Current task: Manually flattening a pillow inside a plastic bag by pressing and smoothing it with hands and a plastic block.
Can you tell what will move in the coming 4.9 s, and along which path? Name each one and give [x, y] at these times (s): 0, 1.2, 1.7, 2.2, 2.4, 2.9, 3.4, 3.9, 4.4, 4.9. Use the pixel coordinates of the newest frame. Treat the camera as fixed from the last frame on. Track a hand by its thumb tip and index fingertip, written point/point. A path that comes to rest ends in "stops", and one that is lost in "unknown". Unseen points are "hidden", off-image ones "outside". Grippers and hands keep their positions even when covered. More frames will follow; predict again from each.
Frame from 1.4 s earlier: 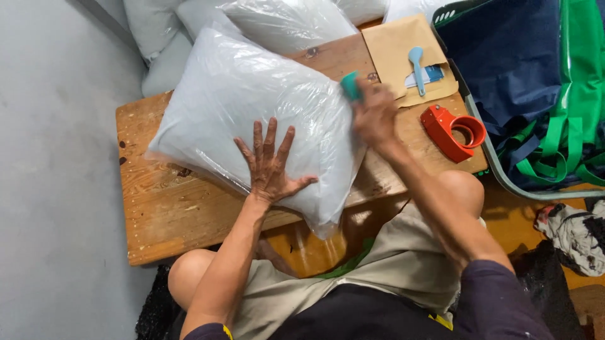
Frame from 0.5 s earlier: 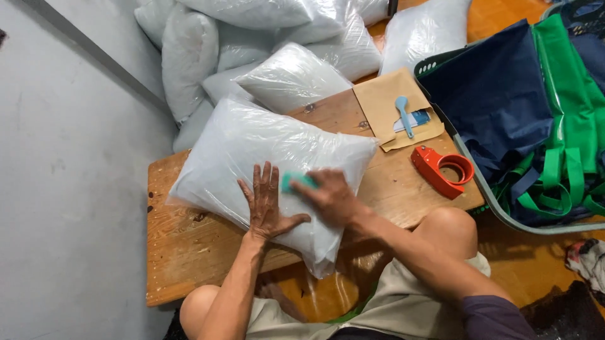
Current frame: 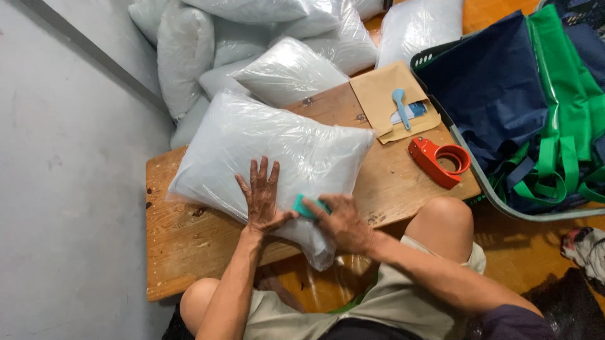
teal plastic block: [311, 207] [365, 200] [355, 129] [349, 153] [246, 233] [405, 114] [282, 202] [308, 112] [312, 94] [343, 130]
left hand: [301, 219]/[277, 162] [202, 158]/[172, 150] [208, 205]/[198, 222] [226, 188]/[199, 190] [234, 183]/[210, 188] [222, 187]/[202, 187] [217, 185]/[202, 186] [211, 173]/[206, 179] [210, 174]/[206, 176] [198, 179]/[204, 175]
right hand: [313, 224]/[303, 201] [361, 200]/[370, 192] [356, 141]/[364, 124] [344, 159]/[360, 145] [252, 242]/[254, 224] [401, 125]/[417, 110] [289, 209]/[281, 187] [312, 114]/[320, 121] [301, 97]/[320, 96] [339, 134]/[344, 136]

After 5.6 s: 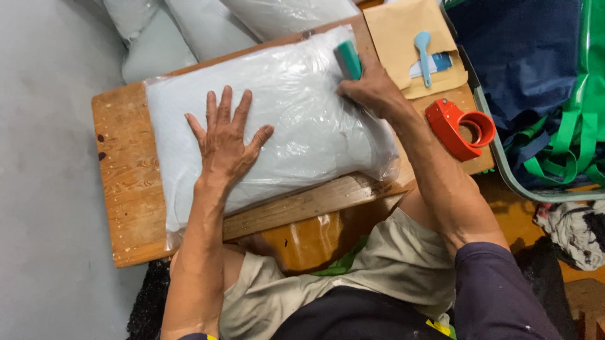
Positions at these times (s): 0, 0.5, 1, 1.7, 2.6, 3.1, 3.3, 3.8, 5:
white pillow in clear plastic bag: [269, 132] [269, 133] [273, 127] [266, 94] [271, 129] [271, 133] [272, 130] [264, 127] [272, 116]
teal plastic block: [349, 63] [291, 84] [374, 72] [393, 38] [326, 60] [309, 43] [291, 64] [374, 62] [300, 153]
left hand: [270, 130]/[249, 92] [277, 131]/[254, 96] [163, 98]/[131, 104] [60, 120]/[135, 110] [222, 148]/[178, 109] [246, 170]/[191, 128] [231, 153]/[192, 126] [238, 158]/[189, 127] [283, 155]/[260, 111]
right hand: [339, 90]/[346, 62] [292, 99]/[279, 74] [370, 49]/[381, 77] [394, 23]/[398, 49] [321, 73]/[337, 40] [310, 42]/[326, 40] [289, 62]/[307, 70] [373, 68]/[378, 54] [397, 89]/[405, 78]

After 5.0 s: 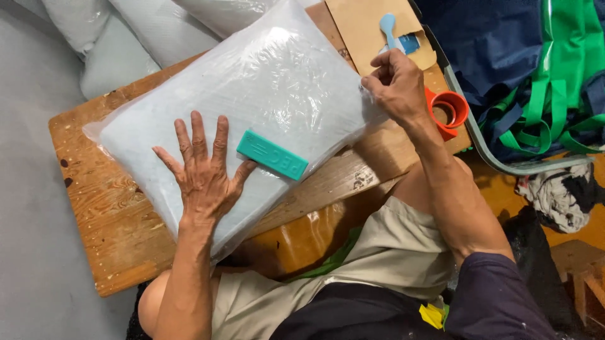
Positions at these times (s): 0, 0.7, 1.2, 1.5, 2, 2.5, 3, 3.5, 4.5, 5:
teal plastic block: [272, 155] [272, 155] [272, 155] [272, 155] [272, 155] [272, 155] [272, 155] [272, 155] [262, 162] [249, 137]
left hand: [256, 161]/[224, 118] [254, 161]/[224, 119] [254, 161]/[222, 119] [256, 162]/[223, 119] [255, 163]/[222, 120] [255, 166]/[223, 123] [255, 166]/[222, 124] [257, 166]/[224, 124] [264, 177]/[220, 121] [264, 179]/[209, 118]
right hand: [365, 79]/[372, 67] [382, 72]/[379, 68] [333, 170]/[326, 159] [304, 231]/[301, 230] [315, 240]/[308, 239] [313, 228]/[319, 236] [310, 224]/[318, 235] [312, 230]/[317, 235] [258, 178]/[259, 142] [240, 175]/[244, 130]

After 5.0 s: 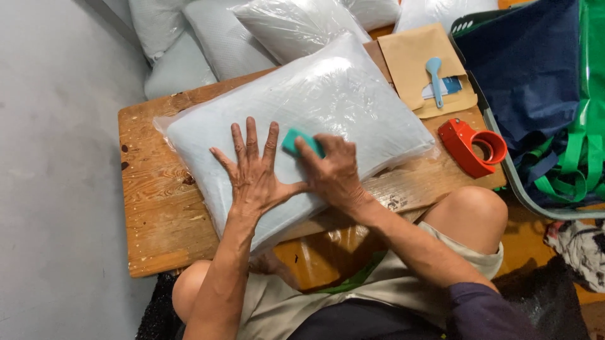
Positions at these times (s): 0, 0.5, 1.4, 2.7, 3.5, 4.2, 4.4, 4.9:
teal plastic block: [302, 145] [397, 90] [327, 127] [419, 109] [308, 199] [328, 193] [442, 140] [366, 117]
left hand: [312, 184]/[276, 123] [317, 192]/[278, 124] [317, 187]/[271, 122] [312, 200]/[273, 122] [305, 205]/[271, 121] stops
right hand: [289, 178]/[300, 138] [393, 95]/[401, 84] [326, 143]/[328, 121] [413, 115]/[427, 96] [359, 182]/[374, 167] [315, 208]/[325, 200] [427, 144]/[449, 136] [354, 143]/[355, 122]

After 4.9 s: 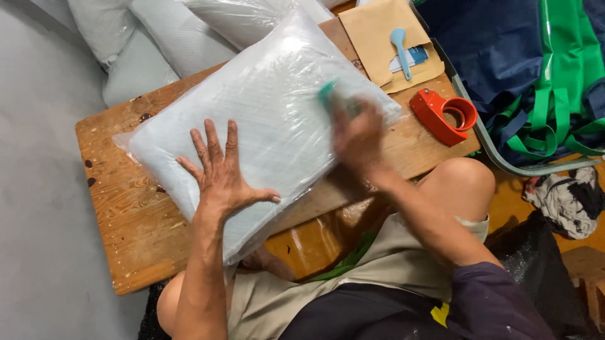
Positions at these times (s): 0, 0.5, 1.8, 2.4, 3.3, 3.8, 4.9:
white pillow in clear plastic bag: [260, 130] [258, 128] [255, 139] [244, 134] [248, 138] [248, 144] [254, 139]
teal plastic block: [333, 97] [241, 133] [268, 49] [342, 42] [308, 18] [304, 15] [189, 121]
left hand: [284, 200]/[231, 119] [265, 163]/[189, 120] [274, 178]/[185, 136] [252, 138]/[186, 105] [262, 151]/[180, 133] [269, 161]/[200, 137] [265, 162]/[201, 141]
right hand: [325, 126]/[322, 104] [236, 170]/[228, 135] [275, 59]/[264, 52] [349, 49]/[349, 33] [306, 27]/[310, 12] [317, 27]/[306, 27] [196, 133]/[186, 120]

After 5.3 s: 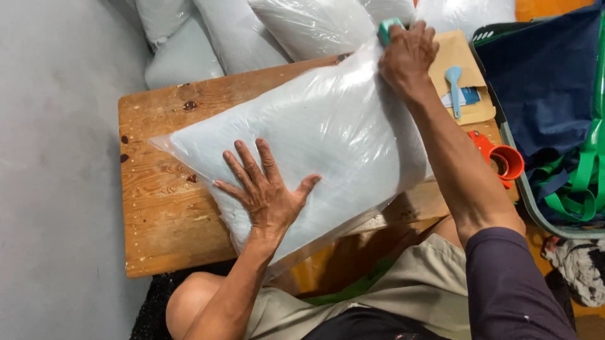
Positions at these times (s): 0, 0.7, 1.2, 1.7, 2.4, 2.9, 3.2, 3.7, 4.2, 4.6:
white pillow in clear plastic bag: [304, 154] [299, 153] [312, 150] [302, 157] [315, 148] [317, 152] [318, 151] [315, 151] [310, 151] [316, 153]
teal plastic block: [391, 33] [393, 60] [283, 139] [399, 74] [370, 97] [342, 113] [371, 110] [336, 147] [429, 114] [333, 186]
left hand: [321, 175]/[258, 141] [319, 169]/[257, 135] [297, 185]/[248, 137] [304, 169]/[247, 136] [297, 167]/[244, 134] [278, 156]/[247, 128] [292, 163]/[246, 129] [292, 151]/[246, 127] stops
right hand: [395, 45]/[388, 33] [396, 68]/[397, 47] [288, 196]/[273, 137] [403, 81]/[406, 67] [355, 97]/[370, 102] [342, 139]/[343, 122] [359, 134]/[355, 116] [333, 167]/[322, 149] [427, 125]/[435, 110] [331, 198]/[321, 186]

